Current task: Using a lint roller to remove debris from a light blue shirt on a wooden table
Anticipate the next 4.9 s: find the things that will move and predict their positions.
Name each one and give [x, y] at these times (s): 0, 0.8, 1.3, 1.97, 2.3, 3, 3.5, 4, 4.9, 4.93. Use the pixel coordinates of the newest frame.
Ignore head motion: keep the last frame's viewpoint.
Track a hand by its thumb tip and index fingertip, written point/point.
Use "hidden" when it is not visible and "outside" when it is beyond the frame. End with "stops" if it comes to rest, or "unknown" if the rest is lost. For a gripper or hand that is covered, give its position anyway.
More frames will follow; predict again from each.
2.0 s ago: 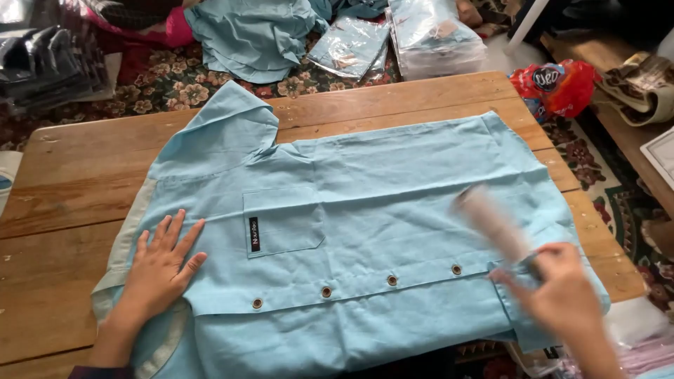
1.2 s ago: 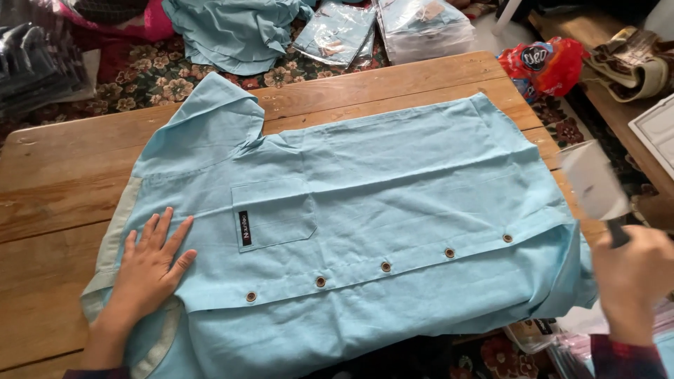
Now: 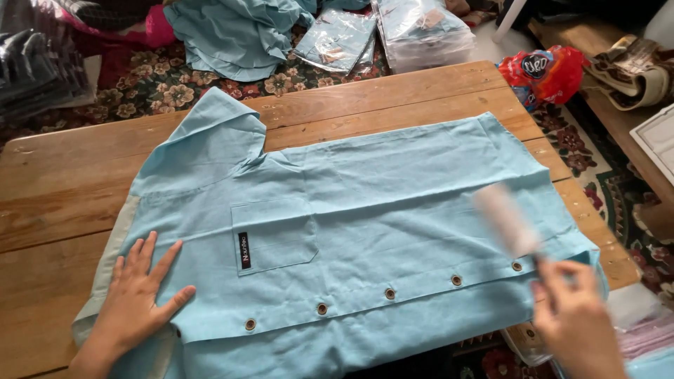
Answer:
white lint roller with dark handle: [514, 232] [512, 163] [497, 138] [444, 161] [456, 185] [432, 174] [408, 145] [354, 195] [288, 270] [287, 268]
left hand: [191, 291]/[180, 242] [193, 296]/[179, 246] [193, 297]/[180, 248] [192, 331]/[164, 303] [192, 329]/[166, 302] [192, 334]/[166, 307] [193, 334]/[169, 306] [187, 338]/[167, 307] [177, 343]/[156, 312] [177, 344]/[156, 312]
right hand: [535, 291]/[538, 262] [553, 203]/[538, 174] [537, 150]/[519, 138] [491, 160]/[463, 159] [501, 176]/[478, 179] [475, 175]/[455, 171] [454, 156]/[431, 146] [410, 192]/[373, 188] [347, 248]/[304, 255] [344, 243]/[301, 247]

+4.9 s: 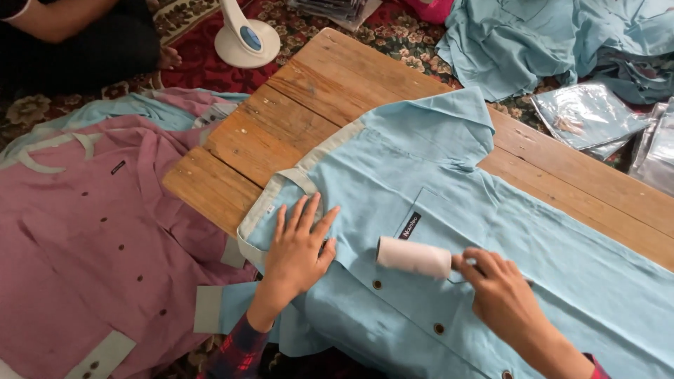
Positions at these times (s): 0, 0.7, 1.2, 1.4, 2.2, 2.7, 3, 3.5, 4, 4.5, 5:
white lint roller with dark handle: [425, 259] [387, 141] [373, 136] [366, 239] [542, 238] outside [636, 267] outside outside outside outside
light blue button-up shirt with grey trim: [474, 284] [474, 284] [474, 284] [474, 284] [474, 284] [474, 284] [474, 284] [474, 284] [474, 284] [470, 299] [480, 244]
left hand: [332, 239]/[337, 206] [329, 238]/[334, 207] [319, 230]/[326, 206] [313, 224]/[319, 199] [310, 228]/[330, 211] [302, 227]/[318, 207] [305, 227]/[317, 209] [294, 239]/[308, 212] [293, 266]/[310, 231] [338, 178]/[326, 145] [381, 93]/[382, 83]
right hand: [492, 285]/[455, 255] [423, 178]/[415, 154] [413, 173]/[401, 157] [403, 281]/[392, 253] [602, 291]/[573, 250] outside outside/[670, 287] outside outside outside outside

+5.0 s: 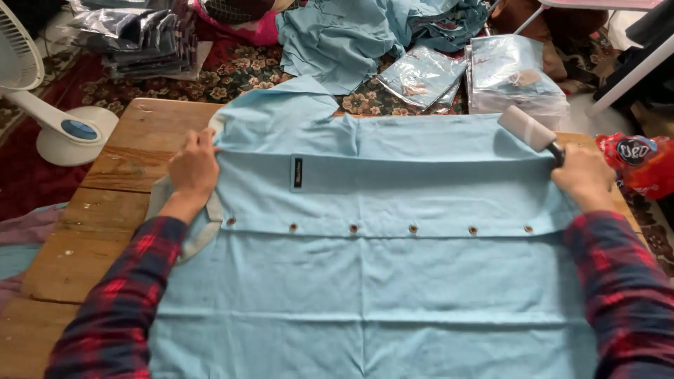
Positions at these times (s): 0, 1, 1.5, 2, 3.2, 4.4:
white lint roller with dark handle: [534, 135] [507, 264] [471, 283] [581, 275] [603, 306] [604, 303]
left hand: [216, 144]/[212, 134] outside/[225, 365] unknown
right hand: [560, 172]/[566, 156] [546, 314]/[547, 288] [513, 344]/[509, 302] [586, 356]/[594, 315] [619, 370]/[620, 341] [613, 374]/[620, 349]

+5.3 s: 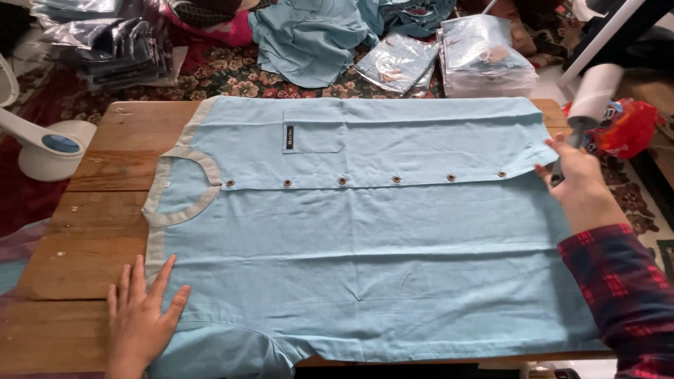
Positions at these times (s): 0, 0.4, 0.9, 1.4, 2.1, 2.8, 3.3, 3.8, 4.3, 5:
white lint roller with dark handle: [590, 105] [537, 160] [483, 223] [497, 305] [381, 258] [332, 191] [248, 193] [217, 180] [206, 163] [330, 233]
left hand: [185, 289]/[173, 258] [182, 291]/[169, 260] [177, 293]/[156, 262] [179, 295]/[155, 264] [162, 300]/[136, 275] [178, 311]/[164, 296] [170, 318]/[144, 277] [170, 323]/[116, 276] [167, 334]/[95, 294] [154, 336]/[159, 282]
right hand: [552, 139]/[553, 143] [549, 204]/[573, 189] [541, 237]/[519, 217] [552, 305]/[521, 287] [445, 250]/[407, 240] [388, 208]/[364, 193] [309, 204]/[283, 191] [271, 195]/[254, 185] [252, 185]/[242, 168] [389, 239]/[357, 230]

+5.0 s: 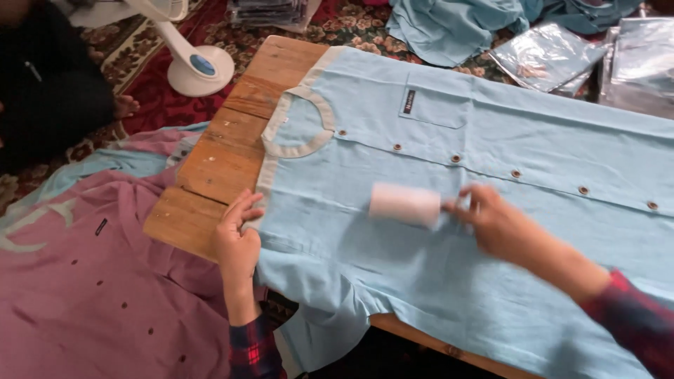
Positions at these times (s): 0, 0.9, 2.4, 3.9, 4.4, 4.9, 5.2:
white lint roller with dark handle: [416, 205] [556, 207] [598, 355] hidden hidden hidden outside
light blue button-up shirt with grey trim: [458, 189] [458, 189] [458, 189] [384, 328] [314, 328] [451, 247] [449, 251]
left hand: [245, 238]/[260, 195] [238, 235]/[251, 202] [233, 232]/[246, 192] [327, 274]/[341, 260] [179, 342]/[210, 319] [323, 79]/[326, 61] [305, 190]/[298, 143]
right hand: [477, 232]/[447, 211] [635, 262]/[589, 222] outside unknown

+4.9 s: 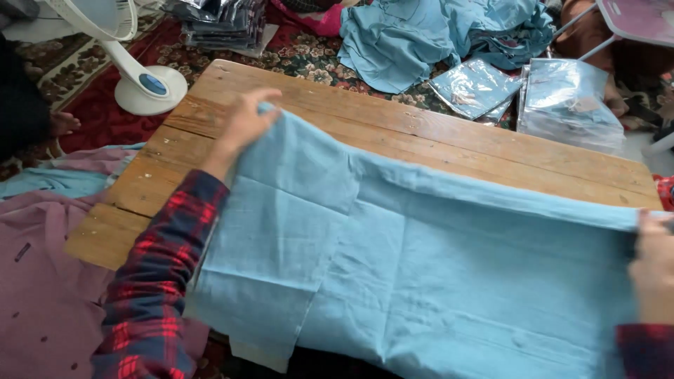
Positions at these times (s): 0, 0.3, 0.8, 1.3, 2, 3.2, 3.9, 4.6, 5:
white lint roller with dark handle: hidden [649, 225] [621, 230] [628, 209] [440, 200] [339, 163] [272, 222] [411, 225] [432, 288]
light blue button-up shirt with grey trim: [405, 268] [405, 272] [404, 265] [404, 266] [408, 261] [389, 243] [395, 254] stops
left hand: [278, 111]/[281, 94] [261, 219]/[254, 172] [223, 252]/[232, 222] [263, 106]/[278, 100] [288, 166]/[279, 136] [243, 132]/[219, 110] [241, 150]/[245, 142] [225, 159]/[231, 135] [231, 153]/[226, 132]
right hand: [636, 248]/[647, 207] [610, 212]/[620, 230] [599, 210]/[602, 220] [590, 212]/[593, 218] [476, 217]/[465, 202] [371, 177]/[367, 165] [320, 225]/[309, 220] [447, 232]/[433, 226] [467, 281]/[453, 290]

